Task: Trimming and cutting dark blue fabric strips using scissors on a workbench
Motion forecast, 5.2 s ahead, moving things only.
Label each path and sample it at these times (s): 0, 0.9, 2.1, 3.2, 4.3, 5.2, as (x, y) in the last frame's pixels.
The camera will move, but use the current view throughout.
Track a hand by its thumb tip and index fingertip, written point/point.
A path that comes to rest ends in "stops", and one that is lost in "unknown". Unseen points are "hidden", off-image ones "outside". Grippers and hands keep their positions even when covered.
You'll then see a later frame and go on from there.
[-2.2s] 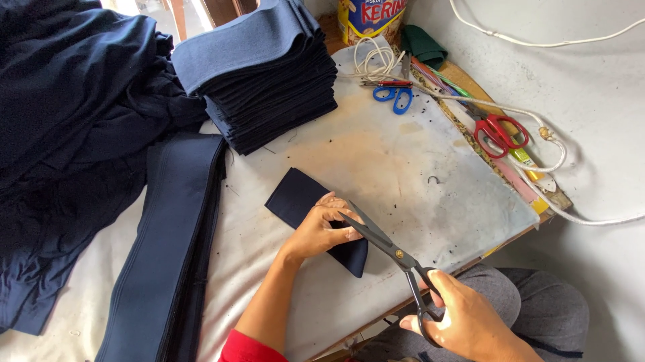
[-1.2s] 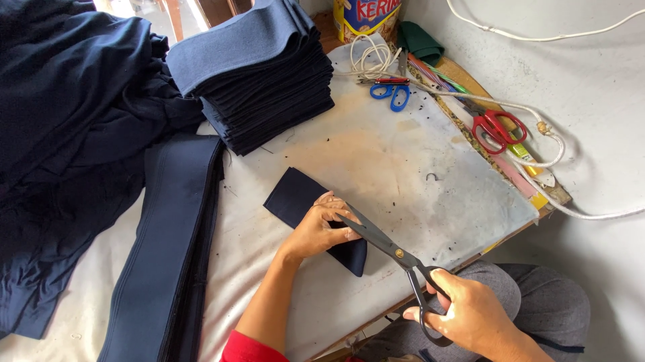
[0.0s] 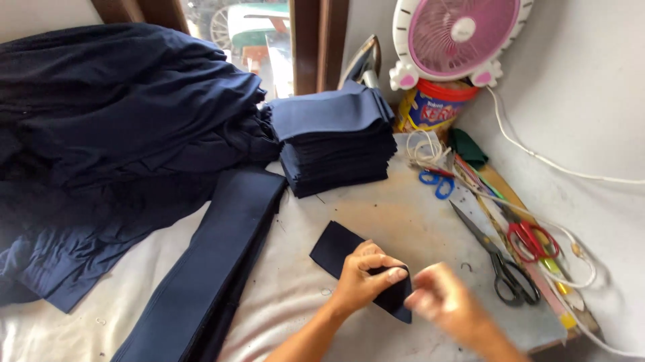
folded dark blue fabric strip: (358, 269) (333, 111) stops
long dark blue fabric strip: (200, 271) (200, 271) (201, 280) (190, 283) (370, 289) (479, 234)
left hand: (404, 272)/(403, 266) (375, 247)/(373, 232) (375, 242)/(373, 229) (375, 245)/(375, 230) (354, 239)/(384, 233) (421, 310)/(425, 302)

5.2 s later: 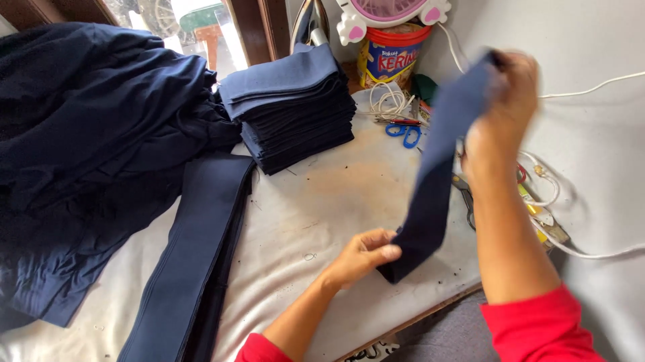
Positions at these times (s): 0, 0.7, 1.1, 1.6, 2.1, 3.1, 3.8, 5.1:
large black tailor's scissors: (464, 188) (463, 187) (456, 197) (416, 270) (424, 297) (421, 289) (419, 296) (424, 292)
long dark blue fabric strip: (435, 171) (398, 182) (394, 178) (392, 174) (396, 179) (398, 180) (397, 181) (402, 186)
left hand: (397, 253)/(401, 246) (391, 248)/(402, 234) (368, 223)/(366, 204) (360, 217)/(360, 198) (387, 238)/(383, 212) (391, 241)/(387, 215) (391, 244)/(388, 214) (399, 255)/(397, 221)
right hand: (495, 79)/(502, 78) (463, 219)/(469, 207) (453, 234)/(466, 220) (431, 306)/(416, 302) (430, 347)/(415, 342) (421, 327)/(420, 340) (429, 336)/(410, 340) (431, 322)/(411, 330)

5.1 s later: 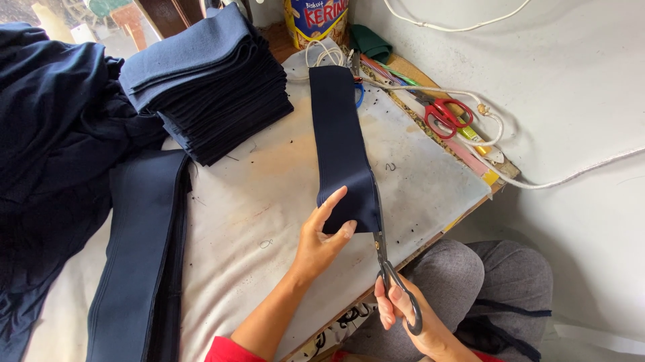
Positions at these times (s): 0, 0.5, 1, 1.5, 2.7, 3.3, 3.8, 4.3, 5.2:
long dark blue fabric strip: (343, 153) (341, 153) (340, 156) (342, 159) (344, 169) (342, 169) (345, 174) (345, 175) (348, 186)
left hand: (350, 225)/(345, 190) (350, 224)/(343, 189) (345, 220)/(342, 189) (354, 230)/(345, 189) (352, 233)/(347, 189) (352, 224)/(346, 190) (350, 236)/(349, 189) (350, 236)/(349, 188) (355, 239)/(349, 189)
right hand: (391, 285)/(376, 295) (381, 285)/(386, 306) (379, 287)/(380, 304) (386, 281)/(386, 303) (391, 276)/(377, 292) (378, 281)/(382, 303) (396, 275)/(375, 293) (385, 277)/(385, 301) (394, 274)/(381, 294)

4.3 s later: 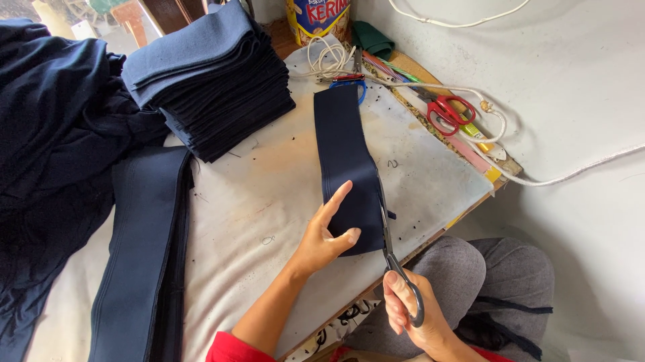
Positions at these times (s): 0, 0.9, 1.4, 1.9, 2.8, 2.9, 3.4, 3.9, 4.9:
long dark blue fabric strip: (348, 171) (350, 182) (350, 182) (350, 194) (348, 193) (350, 193) (352, 193) (348, 199) (351, 202)

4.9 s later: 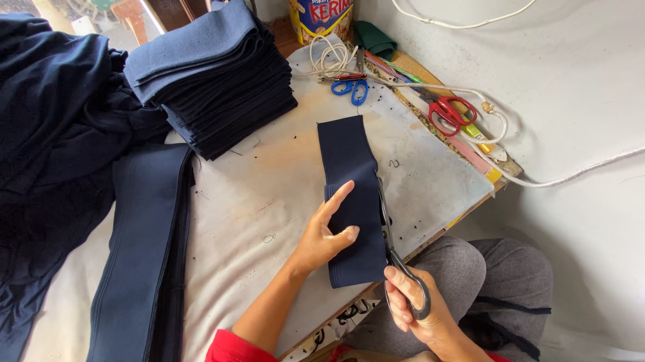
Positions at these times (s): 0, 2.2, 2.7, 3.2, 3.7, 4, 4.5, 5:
large black tailor's scissors: (389, 243) hidden hidden (417, 132) (409, 147) (411, 162) (409, 265) (399, 276)
long dark blue fabric strip: (353, 201) (340, 223) (347, 219) (333, 217) (337, 219) (341, 212) (336, 217) (342, 221)
left hand: (352, 230)/(352, 185) (331, 209)/(327, 173) (343, 197)/(346, 177) (315, 188)/(316, 168) (320, 200)/(316, 172) (327, 198)/(308, 163) (328, 210)/(325, 183) (334, 219)/(331, 178)

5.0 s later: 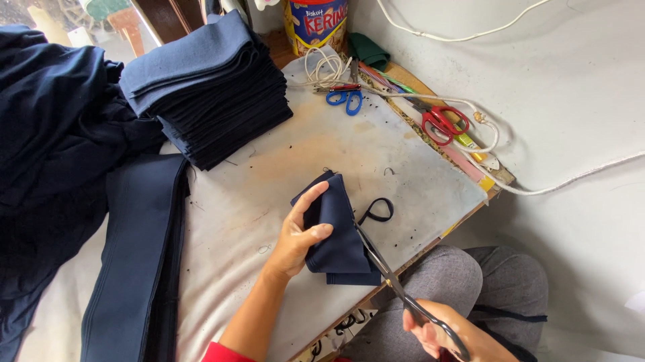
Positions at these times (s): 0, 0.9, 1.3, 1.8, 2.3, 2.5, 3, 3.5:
large black tailor's scissors: (394, 284) (378, 262) (378, 260) (379, 262) (380, 255) (380, 255) (380, 255) (376, 258)
left hand: (329, 227)/(326, 186) (338, 232)/(323, 182) (338, 231)/(322, 182) (336, 223)/(321, 183) (345, 234)/(328, 184) (344, 234)/(328, 184) (343, 233)/(328, 184) (331, 221)/(321, 183)
right hand: (419, 332)/(409, 336) (388, 292)/(380, 304) (380, 293)/(391, 310) (379, 298)/(393, 318) (385, 286)/(378, 297) (385, 286)/(380, 298) (378, 284)/(385, 302) (377, 291)/(378, 302)

